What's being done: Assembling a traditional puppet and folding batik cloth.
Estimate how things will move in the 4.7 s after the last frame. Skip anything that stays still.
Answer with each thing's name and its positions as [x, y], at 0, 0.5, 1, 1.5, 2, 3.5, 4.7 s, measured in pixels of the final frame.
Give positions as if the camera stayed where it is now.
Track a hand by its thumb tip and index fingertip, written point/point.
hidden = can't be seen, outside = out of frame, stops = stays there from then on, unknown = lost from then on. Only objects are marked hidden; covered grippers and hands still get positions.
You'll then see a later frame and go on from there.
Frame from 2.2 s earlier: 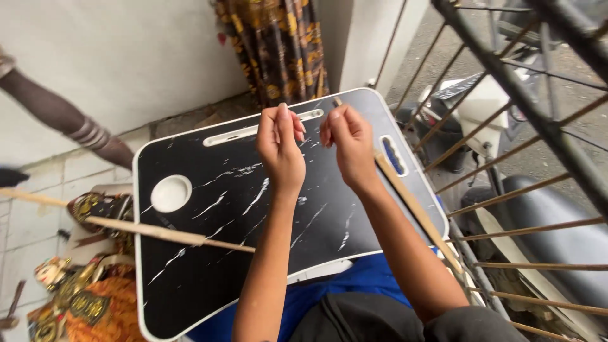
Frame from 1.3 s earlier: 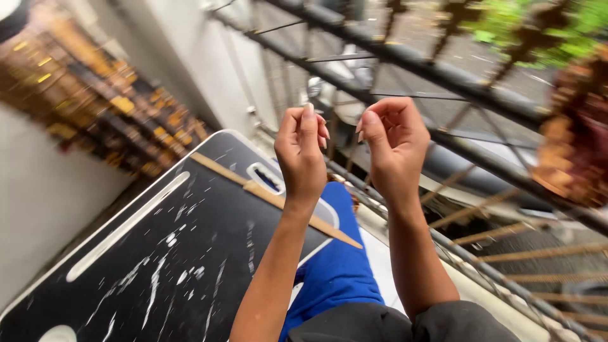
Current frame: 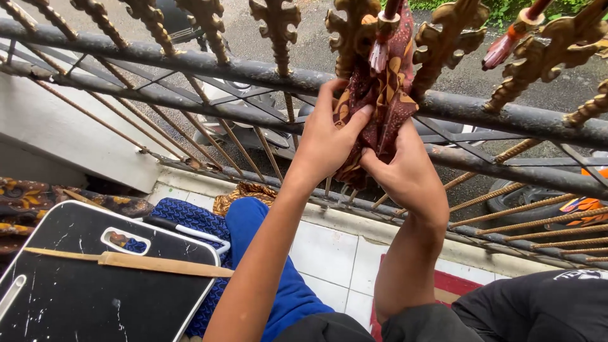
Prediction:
maroon and orange batik cloth: [378, 109] [366, 150] [274, 135] outside outside outside outside
left hand: [370, 107]/[348, 80] [347, 171]/[354, 157] [253, 159]/[243, 119] outside outside outside outside
right hand: [363, 144]/[367, 115] [368, 144]/[407, 102] [281, 161]/[298, 112] outside outside outside outside

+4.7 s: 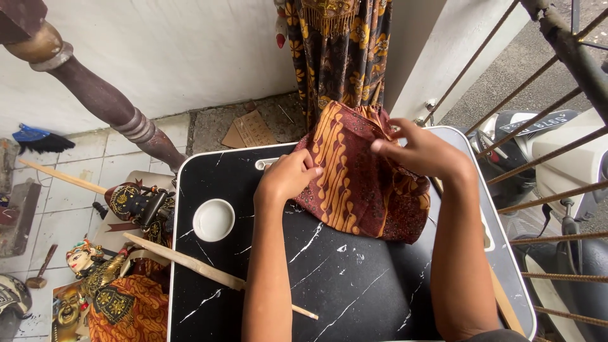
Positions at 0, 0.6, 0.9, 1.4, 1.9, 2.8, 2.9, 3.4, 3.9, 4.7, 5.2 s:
maroon and orange batik cloth: [359, 176] [351, 137] [333, 138] [331, 181] [328, 175] [329, 180] [329, 180] [337, 172] [351, 179] [338, 180] [339, 183]
left hand: [319, 172]/[314, 170] [299, 143]/[296, 136] [286, 123]/[263, 127] [288, 201]/[288, 175] [336, 229]/[324, 192] [304, 167]/[291, 160] [307, 163]/[291, 153] [327, 181]/[335, 169] [322, 153]/[327, 135] [302, 163]/[313, 156] [305, 207]/[305, 171]
right hand: [373, 146]/[389, 124] [379, 132]/[384, 140] [384, 132]/[393, 142] [374, 190]/[364, 196] [374, 193]/[357, 178] [400, 146]/[397, 141] [399, 159]/[393, 159] [399, 141]/[396, 135] [397, 149]/[409, 163] [376, 168]/[367, 165] [366, 182]/[365, 154]

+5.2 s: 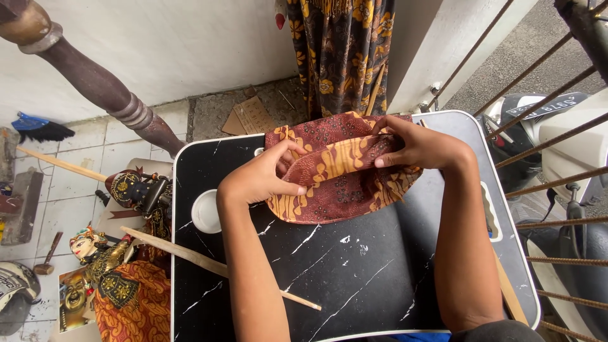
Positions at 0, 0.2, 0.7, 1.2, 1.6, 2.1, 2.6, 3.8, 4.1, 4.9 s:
maroon and orange batik cloth: [340, 167] [342, 166] [344, 152] [349, 138] [344, 143] [356, 133] [341, 138] [358, 130] [370, 135] [335, 141]
left hand: [305, 192]/[305, 155] [284, 184]/[280, 166] [264, 121]/[271, 120] [262, 118]/[267, 119] [249, 115]/[253, 113] [278, 117]/[282, 120] [290, 126]/[260, 104] [277, 130]/[292, 132] [317, 148]/[323, 159] [249, 110]/[266, 104]
right hand: [368, 165]/[367, 137] [377, 144]/[383, 153] [388, 140]/[384, 135] [411, 107]/[405, 96] [401, 126]/[402, 111] [418, 100]/[411, 90] [396, 129]/[395, 126] [443, 90]/[441, 83] [440, 92]/[434, 88] [382, 143]/[382, 137]

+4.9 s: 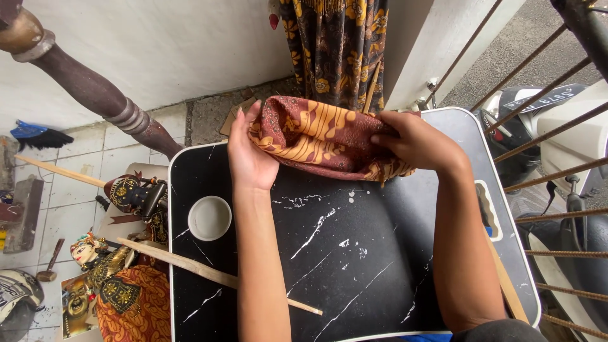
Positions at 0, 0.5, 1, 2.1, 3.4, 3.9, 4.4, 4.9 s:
maroon and orange batik cloth: [328, 139] [351, 133] [338, 147] [332, 129] [330, 126] [330, 117] [328, 114] [324, 122]
left hand: [241, 111]/[258, 104] [297, 126]/[254, 103] [277, 115]/[286, 118] [254, 116]/[259, 116] [268, 126]/[259, 109] [261, 140]/[242, 116] [269, 136]/[237, 108] [261, 135]/[251, 111]
right hand: [376, 139]/[375, 134] [415, 84]/[406, 75] [377, 118]/[398, 77] [394, 106]/[384, 91] [382, 120]/[401, 101] [405, 111]/[413, 74] [379, 112]/[404, 74] [365, 133]/[378, 115]

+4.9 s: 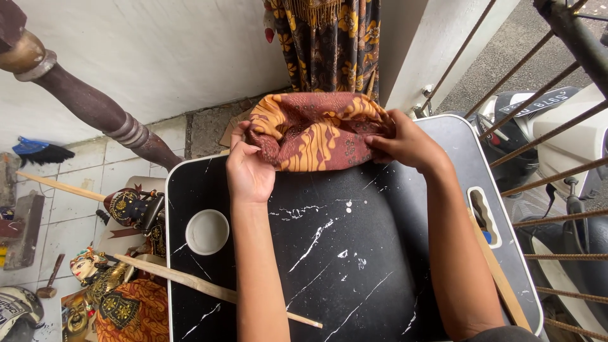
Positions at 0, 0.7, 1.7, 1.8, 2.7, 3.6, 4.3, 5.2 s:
maroon and orange batik cloth: [318, 132] [346, 145] [318, 142] [323, 148] [344, 161] [349, 181] [334, 139] [329, 140]
left hand: [257, 146]/[246, 123] [317, 139]/[300, 104] [261, 121]/[283, 110] [266, 126]/[289, 117] [293, 130]/[300, 146] [351, 185]/[340, 137] [259, 129]/[263, 127] [263, 116]/[273, 124]
right hand: [359, 142]/[372, 123] [385, 138]/[368, 130] [332, 144]/[359, 91] [342, 129]/[349, 126] [372, 108]/[364, 88] [370, 110]/[349, 110] [413, 100]/[407, 80] [395, 118]/[391, 96]

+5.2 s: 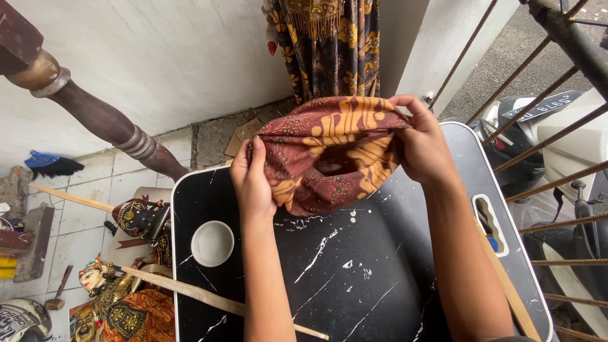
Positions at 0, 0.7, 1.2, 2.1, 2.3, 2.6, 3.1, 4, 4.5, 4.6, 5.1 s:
maroon and orange batik cloth: [328, 152] [348, 183] [318, 150] [354, 191] [335, 168] [326, 162] [341, 155] [336, 157] [338, 179] [335, 178] [326, 174]
left hand: [263, 131]/[273, 138] [336, 171]/[329, 145] [268, 139]/[270, 133] [311, 154]/[319, 174] [265, 136]/[282, 146] [244, 134]/[262, 135] [283, 148]/[272, 131] [281, 156]/[279, 148] [274, 148]/[282, 150] [267, 151]/[278, 147] [249, 153]/[266, 148]
right hand: [392, 128]/[388, 108] [375, 128]/[366, 98] [372, 133]/[367, 126] [388, 114]/[379, 92] [372, 138]/[391, 91] [378, 140]/[365, 120] [401, 121]/[382, 101] [402, 119]/[396, 107] [384, 139]/[372, 135] [385, 122]/[375, 137] [357, 176]/[367, 139]

